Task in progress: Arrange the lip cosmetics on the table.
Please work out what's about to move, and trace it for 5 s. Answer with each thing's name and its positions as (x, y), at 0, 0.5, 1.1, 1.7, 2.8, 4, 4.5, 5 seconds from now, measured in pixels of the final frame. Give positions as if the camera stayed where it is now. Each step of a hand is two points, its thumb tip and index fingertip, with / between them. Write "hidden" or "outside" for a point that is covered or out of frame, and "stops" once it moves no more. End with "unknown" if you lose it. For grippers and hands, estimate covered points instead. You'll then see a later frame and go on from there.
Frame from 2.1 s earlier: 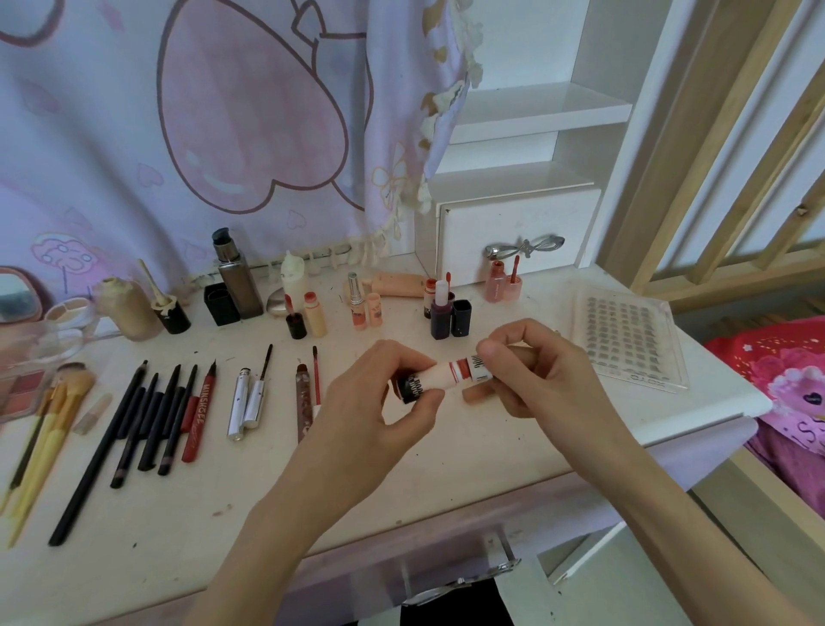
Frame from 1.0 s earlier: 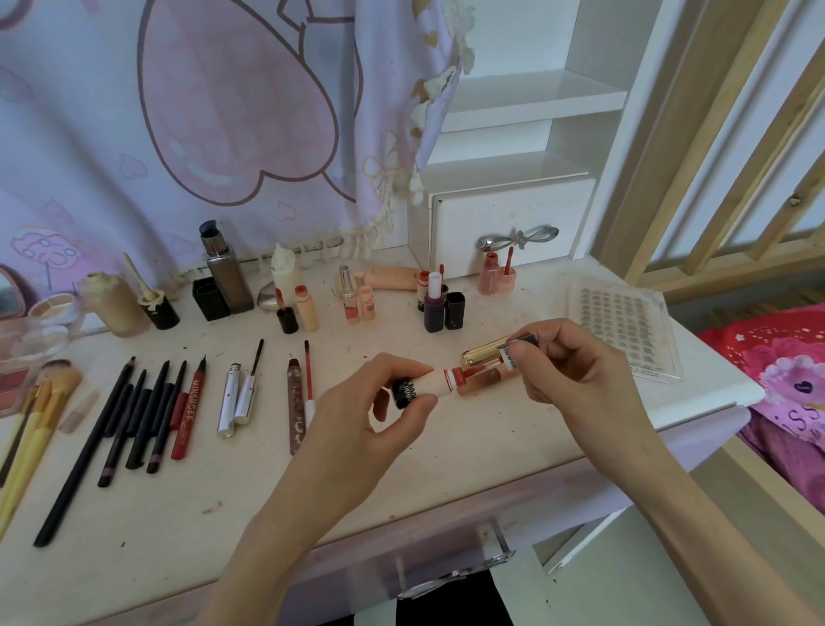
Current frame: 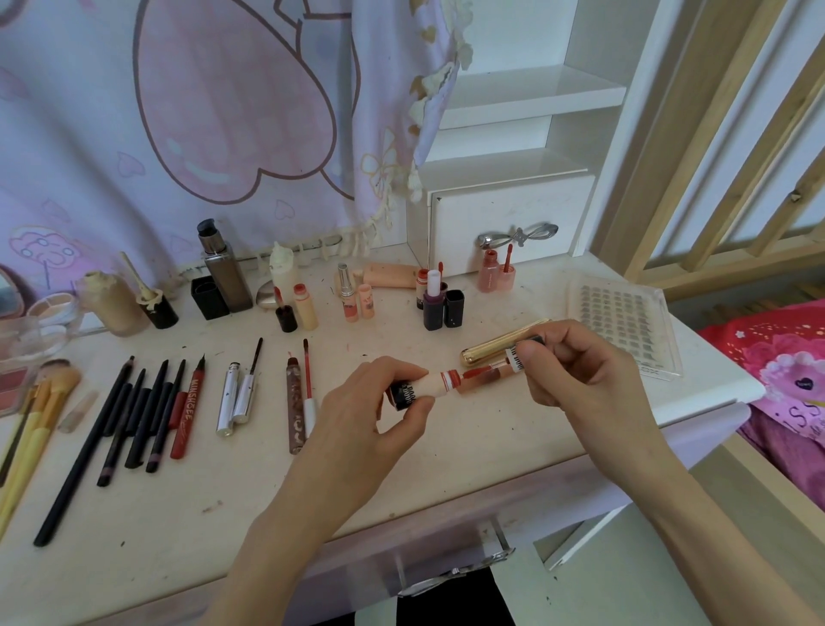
white lip tint bottle with black base: (423, 387) (438, 377) (517, 279) (511, 287) stops
black and white lip tint applicator cap: (520, 355) (529, 356) (571, 263) (522, 288) stops
peach lip gloss tube: (504, 370) (504, 370) (504, 370) (504, 370) (502, 378) (464, 386) (458, 390) (451, 363)
brownish pink lip gloss applicator cap: (474, 381) (474, 381) (474, 381) (474, 381) (465, 383) (425, 375) (417, 383) (381, 368)
left hand: (435, 404)/(439, 388) (453, 392)/(451, 374) (519, 279)/(518, 298) (508, 279)/(498, 303) (481, 378)/(482, 362) (411, 354)/(409, 382) (407, 383)/(405, 383) (391, 379)/(376, 359)
right hand: (517, 349)/(518, 355) (521, 344)/(530, 357) (567, 267)/(564, 268) (521, 288)/(518, 285) (508, 367)/(503, 361) (455, 367)/(454, 401) (450, 390)/(443, 394) (431, 356)/(431, 364)

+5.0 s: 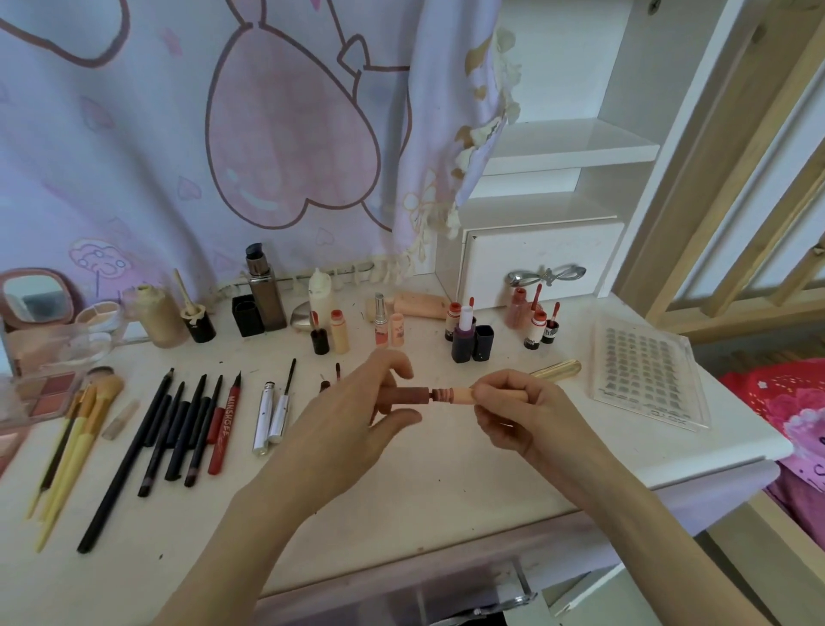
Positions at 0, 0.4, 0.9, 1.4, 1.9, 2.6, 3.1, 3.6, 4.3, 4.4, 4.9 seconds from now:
peach lip gloss tube: (477, 396) (444, 372) (401, 353) (387, 338) (380, 330) (366, 330) (368, 328) (372, 334) (379, 334) (383, 335) (465, 335)
brownish pink lip gloss applicator cap: (405, 395) (359, 374) (366, 276) (345, 245) (460, 307) (488, 291) (496, 281) (483, 294) (493, 301) (503, 304) (591, 328)
left hand: (428, 413)/(416, 393) (389, 378)/(378, 358) (381, 351)/(374, 314) (391, 313)/(392, 312) (395, 323)/(407, 311) (378, 325)/(391, 309) (379, 327)/(392, 307) (387, 332)/(399, 315) (395, 331)/(404, 309) (401, 331)/(409, 313) (474, 337)/(490, 334)
right hand: (468, 394)/(468, 401) (434, 374)/(431, 371) (396, 359)/(383, 359) (423, 324)/(404, 341) (465, 278)/(453, 296) (493, 269)/(474, 295) (506, 259)/(479, 286) (489, 273)/(468, 293) (502, 283)/(485, 296) (512, 287)/(493, 300) (594, 338)/(578, 319)

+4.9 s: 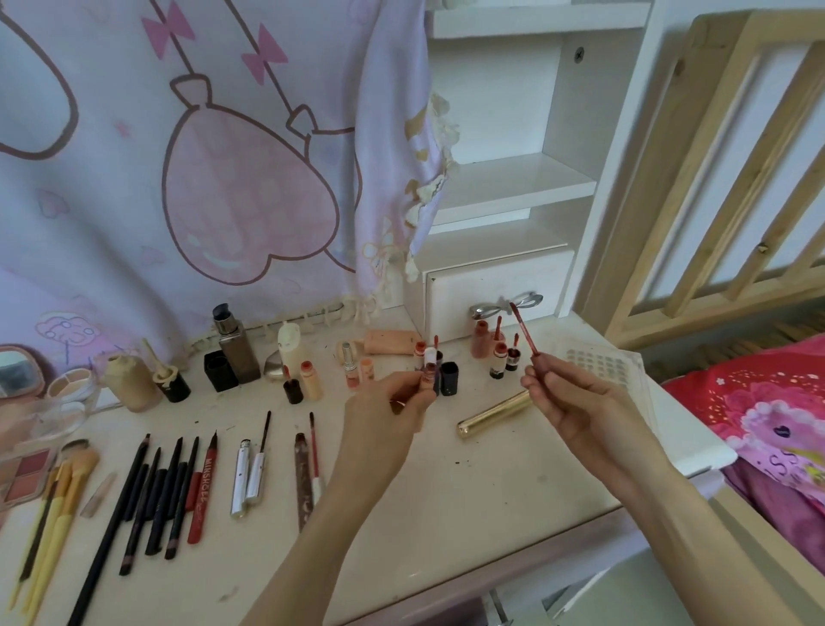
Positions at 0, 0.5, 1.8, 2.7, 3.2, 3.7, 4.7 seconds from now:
peach lip gloss tube: (425, 385) (498, 354) (513, 363) stops
brownish pink lip gloss applicator cap: (541, 368) (559, 352) (528, 368) stops
gold mascara tube: (512, 405) (512, 405) (512, 405) (459, 436) (406, 442) (386, 458) (326, 446)
gold mascara cap with brush wand: (474, 423) (474, 423) (474, 423) (421, 422) (354, 417) (339, 437) (353, 393)
left hand: (434, 386)/(447, 386) (507, 354)/(512, 365) (508, 376)/(510, 367) (406, 379)/(395, 431) (343, 448)/(349, 424) (319, 448)/(322, 441) (327, 448)/(318, 441)
right hand: (543, 378)/(528, 360) (555, 349)/(554, 347) (545, 360)/(539, 355) (438, 435)/(444, 470) (383, 417)/(383, 471) (355, 440)/(352, 477) (354, 402)/(353, 423)

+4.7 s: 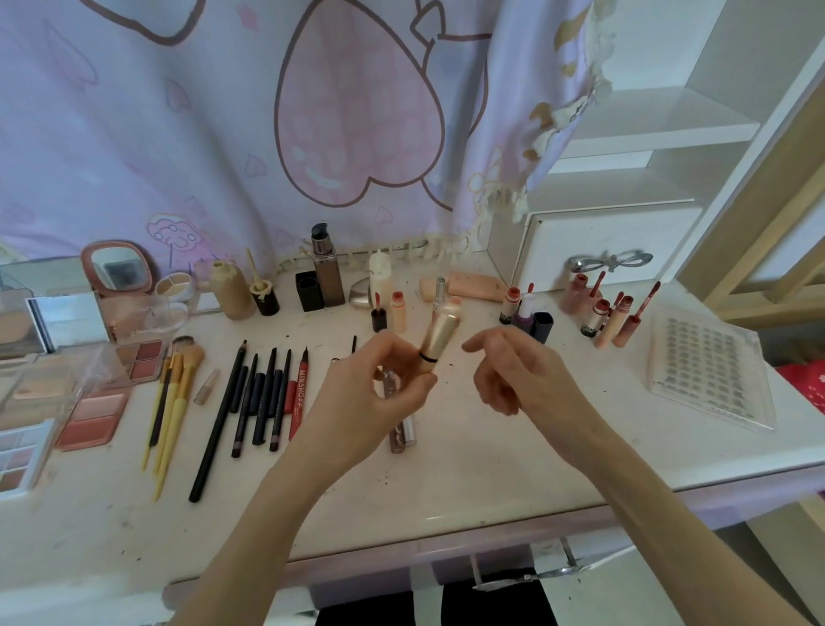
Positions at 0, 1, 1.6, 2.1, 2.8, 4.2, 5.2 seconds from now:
gold mascara tube: (419, 376) (415, 389) (414, 383) (421, 388) (388, 355) (450, 399) (451, 400)
gold mascara cap with brush wand: (441, 330) (517, 354) (521, 346) (529, 341) (543, 338) (477, 398) (477, 402)
left hand: (435, 374)/(428, 366) (430, 389)/(438, 374) (427, 380)/(437, 379) (432, 382)/(442, 390) (394, 353)/(405, 347) (453, 382)/(437, 398) (450, 375)/(443, 359)
right hand: (482, 330)/(463, 354) (508, 359)/(496, 355) (521, 340)/(505, 344) (531, 311)/(521, 343) (541, 323)/(531, 336) (470, 401)/(474, 402) (477, 411)/(469, 388)

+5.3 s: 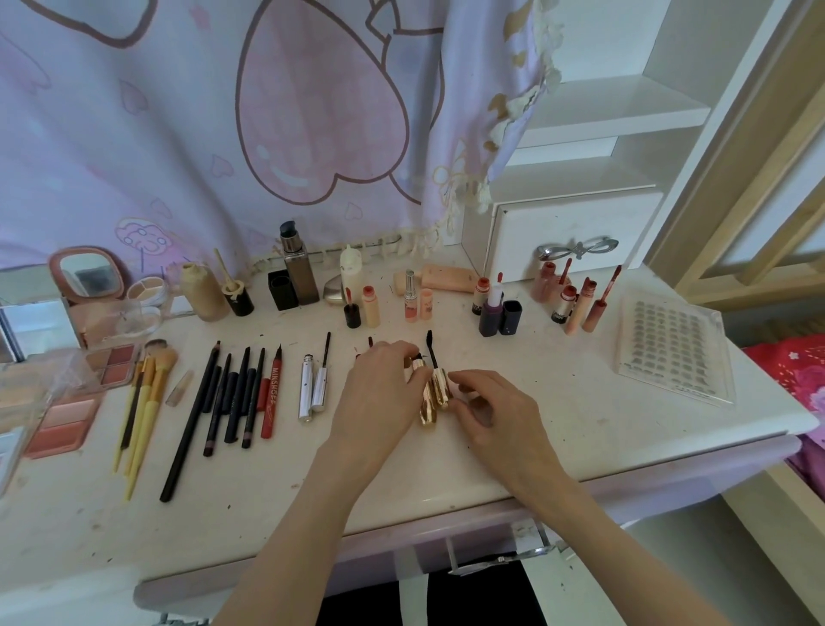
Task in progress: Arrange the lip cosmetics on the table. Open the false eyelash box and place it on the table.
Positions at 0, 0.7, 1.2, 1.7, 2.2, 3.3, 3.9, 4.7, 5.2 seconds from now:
gold mascara cap with brush wand: (441, 387) (493, 377) stops
clear false eyelash box: (674, 346) (674, 346) (674, 346) (674, 346) (674, 361) (770, 353) (737, 346) (719, 346) (743, 366)
left hand: (426, 354)/(418, 337) (631, 405)/(637, 363) (549, 396)/(517, 352) (521, 393)/(481, 350) (642, 411)/(633, 354) (740, 413)/(741, 348) (737, 405)/(736, 315) (709, 374)/(765, 309) (745, 395)/(778, 344)
right hand: (453, 397)/(443, 373) (668, 383)/(678, 355) (653, 384)/(679, 357) (652, 380)/(679, 355) (682, 402)/(684, 384) outside/(730, 324) outside/(727, 293) (730, 351)/(735, 295) (783, 359)/(710, 312)

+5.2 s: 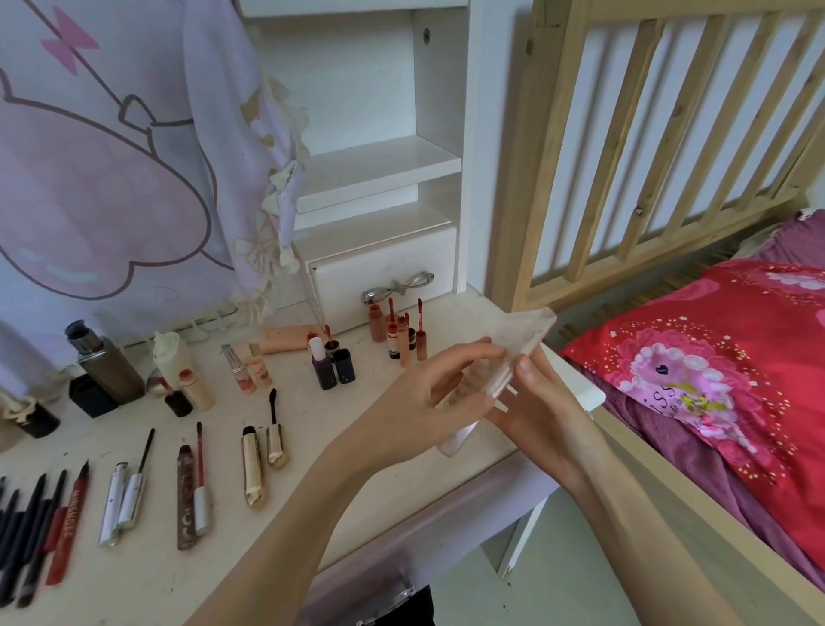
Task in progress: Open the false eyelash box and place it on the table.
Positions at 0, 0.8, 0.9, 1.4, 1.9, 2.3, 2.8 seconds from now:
clear false eyelash box: (498, 372) (514, 381) (515, 371) (511, 336) (483, 338) stops
left hand: (493, 398)/(510, 348) (507, 339)/(515, 322) (506, 311)/(515, 307) (464, 241)/(482, 236) (436, 249)/(454, 243) (441, 245)/(446, 239) (446, 266)/(443, 235)
right hand: (501, 364)/(483, 326) (545, 351)/(510, 333) (554, 347)/(527, 329) (547, 343)/(570, 327) (509, 343)/(537, 320) (486, 347)/(525, 317) (476, 349)/(497, 314)

